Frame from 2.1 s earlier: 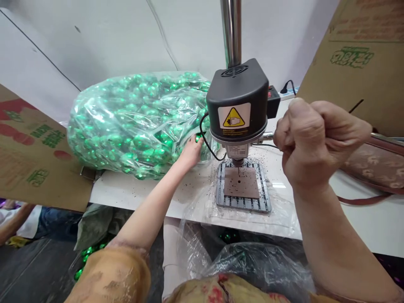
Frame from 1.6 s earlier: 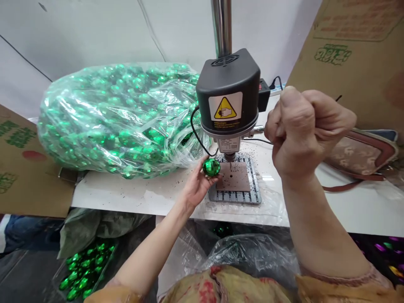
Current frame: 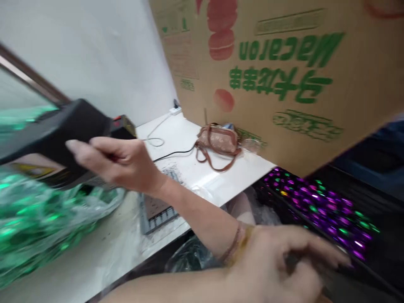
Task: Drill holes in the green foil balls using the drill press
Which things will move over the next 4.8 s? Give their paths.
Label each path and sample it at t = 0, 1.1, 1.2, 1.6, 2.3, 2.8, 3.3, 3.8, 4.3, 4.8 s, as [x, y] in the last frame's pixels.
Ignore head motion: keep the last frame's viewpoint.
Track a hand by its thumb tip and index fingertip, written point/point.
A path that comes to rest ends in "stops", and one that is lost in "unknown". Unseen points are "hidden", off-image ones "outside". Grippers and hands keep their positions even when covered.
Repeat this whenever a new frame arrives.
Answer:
green foil ball: hidden hidden [91, 184] [106, 213] [147, 199] [157, 197] stops
metal drill press lever: hidden [90, 176] [90, 177] [93, 178] [93, 178] [94, 179] [93, 178] [109, 176] [119, 176] [111, 177]
right hand: [88, 153]/[113, 172] [74, 156]/[113, 179] [72, 156]/[112, 179] [75, 154]/[115, 177] [73, 155]/[118, 175] [69, 156]/[120, 173] [79, 158]/[119, 178] [102, 179]/[143, 187] [120, 193]/[154, 191] unknown

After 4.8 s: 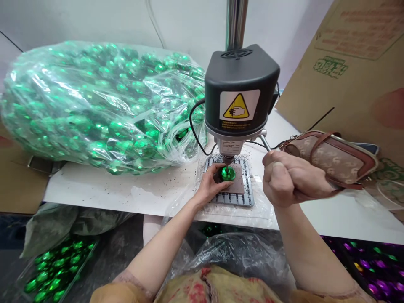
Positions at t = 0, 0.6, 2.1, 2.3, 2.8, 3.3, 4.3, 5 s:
green foil ball: [227, 174] [214, 231] hidden hidden hidden hidden hidden hidden
green foil ball: hidden hidden [201, 174] [217, 171] [222, 169] [227, 173] [228, 173] [218, 221]
metal drill press lever: [267, 139] [268, 137] [273, 135] [274, 136] [277, 136] [277, 136] [271, 141] [275, 139]
left hand: [233, 182]/[226, 167] [216, 244]/[222, 234] [204, 177]/[203, 164] [218, 171]/[214, 164] [227, 174]/[220, 161] [233, 181]/[227, 164] [233, 181]/[226, 165] [224, 227]/[220, 215]

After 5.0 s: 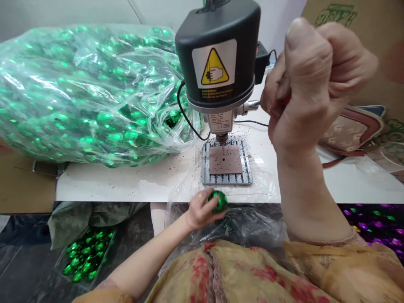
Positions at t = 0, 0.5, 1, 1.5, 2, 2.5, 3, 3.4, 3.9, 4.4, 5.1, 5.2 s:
green foil ball: hidden hidden [174, 112] [206, 156] [214, 153] [223, 157] [223, 155] [224, 156] [224, 156] [224, 156] [219, 185] [218, 218]
metal drill press lever: [258, 104] [254, 102] [256, 99] [258, 100] [260, 99] [260, 99] [258, 103] [257, 106] [257, 111] [258, 101] [262, 90] [261, 92]
left hand: [224, 206]/[219, 196] [187, 160]/[198, 155] [179, 122]/[184, 111] [199, 149]/[204, 144] [220, 153]/[213, 144] [229, 163]/[221, 148] [228, 163]/[222, 148] [228, 163]/[222, 148] [229, 164]/[222, 148] [230, 163]/[221, 148] [221, 190]/[220, 175] [222, 227]/[227, 208]
right hand: [290, 18]/[290, 93] [292, 42]/[284, 107] [287, 49]/[280, 110] [292, 44]/[283, 110] [291, 45]/[291, 109] [288, 47]/[292, 109] [281, 90]/[287, 131] [275, 106]/[280, 140] [258, 131]/[276, 151] [275, 28]/[282, 89] outside/[286, 32] outside/[283, 35]

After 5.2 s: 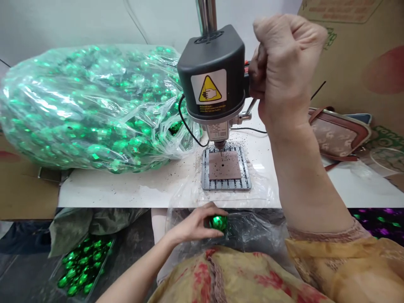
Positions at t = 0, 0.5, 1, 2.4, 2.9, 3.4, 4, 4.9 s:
green foil ball: hidden hidden [174, 117] [219, 158] [224, 161] [224, 162] [224, 161] [209, 224]
metal drill press lever: [252, 105] [251, 104] [251, 103] [252, 104] [248, 111] [248, 118] [250, 122] [248, 116]
left hand: [222, 232]/[227, 212] [188, 164]/[197, 162] [185, 124]/[186, 117] [224, 163]/[218, 152] [228, 168]/[221, 154] [228, 168]/[221, 154] [228, 167]/[222, 154] [214, 230]/[214, 217]
right hand: [258, 20]/[266, 62] [256, 27]/[264, 64] [255, 25]/[262, 63] [259, 14]/[268, 63] [265, 28]/[268, 93] [264, 112]/[275, 145] [261, 131]/[273, 156] [266, 56]/[275, 105]

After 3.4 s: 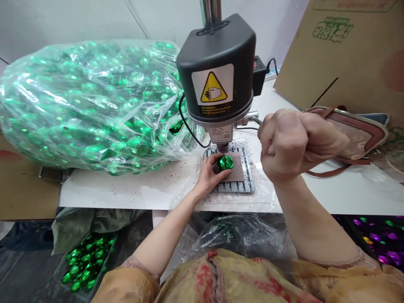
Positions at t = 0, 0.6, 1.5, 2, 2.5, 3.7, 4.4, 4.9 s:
green foil ball: [226, 163] [226, 163] [210, 228] hidden hidden hidden hidden hidden
left hand: [231, 170]/[224, 155] [231, 169]/[224, 156] [215, 233]/[216, 220] [184, 150]/[192, 147] [185, 132]/[187, 122] [226, 160]/[218, 149] [231, 169]/[223, 155] [231, 170]/[223, 155]
right hand: [277, 114]/[287, 151] [271, 135]/[283, 162] [284, 47]/[291, 107] [286, 59]/[286, 118] [283, 67]/[282, 124] [289, 62]/[286, 123] [286, 64]/[288, 123] [283, 95]/[289, 140]

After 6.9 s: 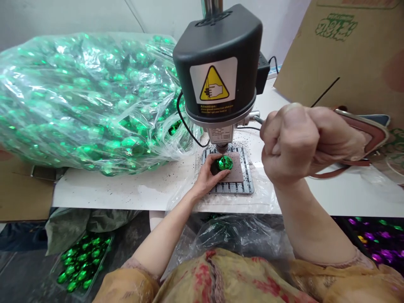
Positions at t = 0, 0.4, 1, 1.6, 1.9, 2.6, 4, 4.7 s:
green foil ball: [225, 163] [226, 163] [225, 164] [217, 166] [212, 174] [206, 185] [206, 191] [191, 184]
left hand: [230, 170]/[223, 157] [230, 171]/[222, 157] [230, 171]/[222, 157] [224, 171]/[213, 161] [221, 178]/[208, 170] [215, 190]/[203, 182] [216, 200]/[203, 201] [206, 190]/[189, 194]
right hand: [289, 104]/[289, 150] [276, 132]/[286, 162] [269, 137]/[282, 165] [289, 17]/[295, 86] [294, 18]/[300, 84] [289, 4]/[297, 87] [296, 8]/[299, 93] [307, 13]/[294, 100]

